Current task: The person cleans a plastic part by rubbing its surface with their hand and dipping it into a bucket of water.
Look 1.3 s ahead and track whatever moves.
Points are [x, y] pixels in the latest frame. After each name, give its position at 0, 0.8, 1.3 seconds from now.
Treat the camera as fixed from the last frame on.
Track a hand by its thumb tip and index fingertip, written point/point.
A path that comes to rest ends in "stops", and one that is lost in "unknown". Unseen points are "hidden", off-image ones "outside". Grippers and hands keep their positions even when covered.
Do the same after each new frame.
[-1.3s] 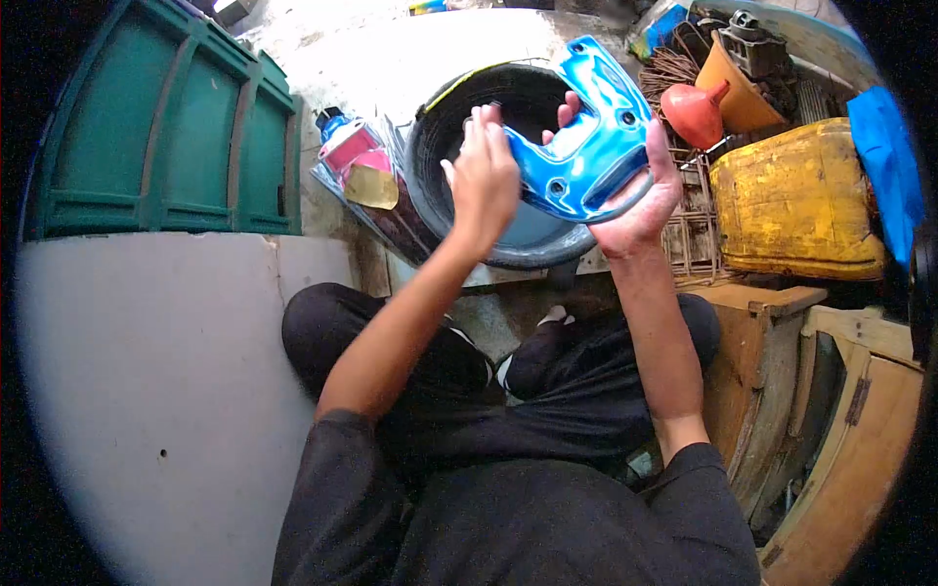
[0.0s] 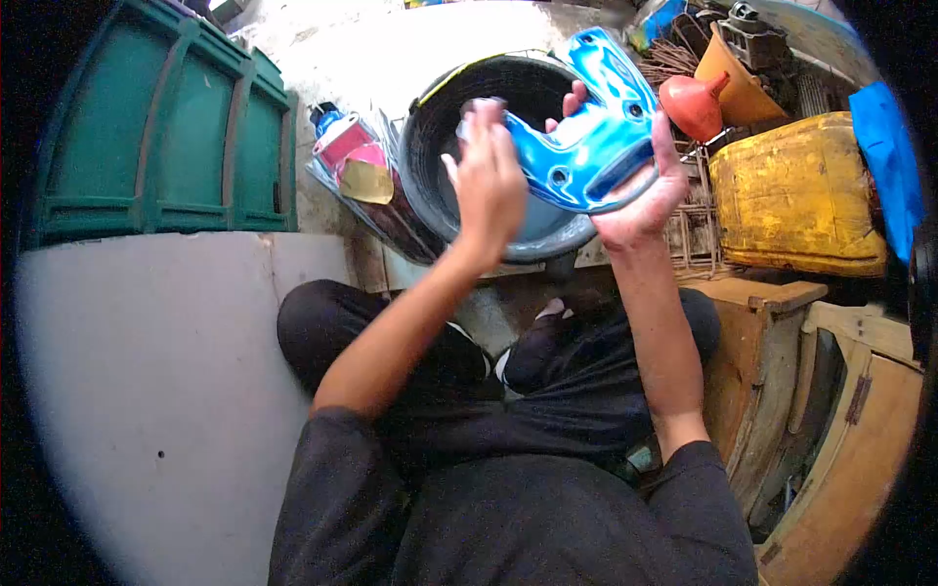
left hand: [514, 144]/[502, 111] [516, 149]/[506, 115] [530, 163]/[525, 123]

